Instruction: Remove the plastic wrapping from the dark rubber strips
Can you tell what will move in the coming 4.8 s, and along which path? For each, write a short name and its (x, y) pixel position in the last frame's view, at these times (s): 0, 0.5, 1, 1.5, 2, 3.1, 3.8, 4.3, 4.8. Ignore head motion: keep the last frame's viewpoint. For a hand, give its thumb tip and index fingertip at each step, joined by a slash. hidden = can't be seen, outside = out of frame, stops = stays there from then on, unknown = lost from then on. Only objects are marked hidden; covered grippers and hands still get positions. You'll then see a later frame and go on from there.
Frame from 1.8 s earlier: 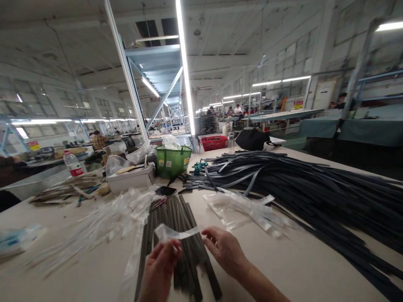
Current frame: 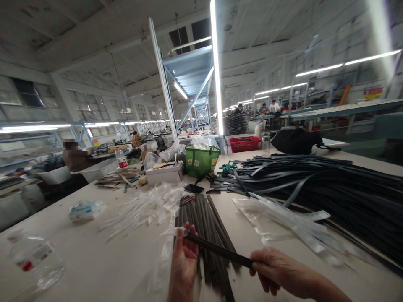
clear plastic sleeve: (171, 232) (171, 231) (172, 230) (180, 227) (204, 228) (223, 248) (226, 236) hidden hidden
single dark rubber strip: (228, 253) (239, 247) (232, 255) (233, 256) (222, 244) (225, 250) (228, 238) hidden hidden
left hand: (183, 232)/(183, 228) (187, 233)/(187, 231) (188, 232)/(189, 230) (196, 234)/(196, 231) (225, 247)/(228, 245) (211, 238)/(211, 236) unknown
right hand: (252, 265)/(254, 277) (240, 250)/(250, 267) (237, 257)/(247, 273) (236, 257)/(245, 273) (230, 253)/(233, 271) (231, 255)/(236, 272) (243, 255)/(247, 266) unknown

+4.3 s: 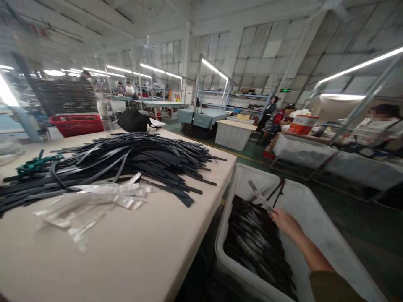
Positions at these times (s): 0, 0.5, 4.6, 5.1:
right hand: (268, 212)/(267, 215) (239, 211)/(237, 208) unknown

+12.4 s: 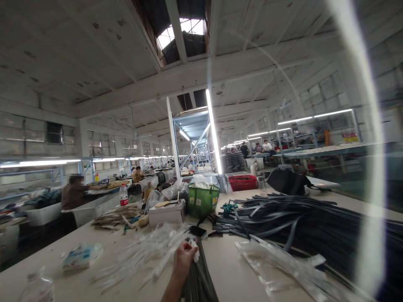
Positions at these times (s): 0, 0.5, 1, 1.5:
bundle of clear plastic sleeves: (171, 252) (217, 292) stops
left hand: (196, 247)/(191, 253) outside outside outside

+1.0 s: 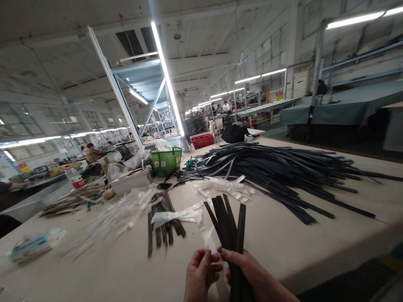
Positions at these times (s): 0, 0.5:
left hand: (210, 250)/(210, 254) (193, 230)/(186, 224)
right hand: (220, 250)/(218, 253) (225, 259)/(224, 254)

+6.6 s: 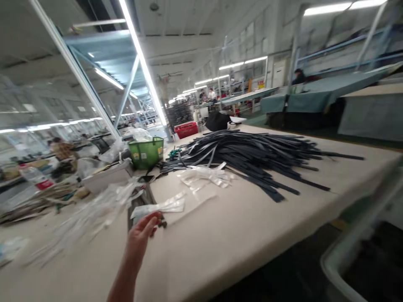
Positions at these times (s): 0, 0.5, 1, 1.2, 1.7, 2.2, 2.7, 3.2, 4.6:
bunch of dark rubber strips: hidden hidden (293, 245) (236, 234) (211, 228) (214, 228) (207, 247) (211, 240) hidden
clear plastic sleeve: (192, 209) (192, 209) (202, 231) (205, 236) (207, 277) (209, 274) (213, 287) (220, 291) (149, 250)
left hand: (156, 218)/(157, 214) (174, 218)/(176, 217) (205, 244)/(203, 252) (215, 264)/(209, 272) (207, 267)/(210, 280) (212, 276)/(212, 288) (220, 282)/(217, 288) (222, 296)/(220, 299) (186, 241)/(187, 245)

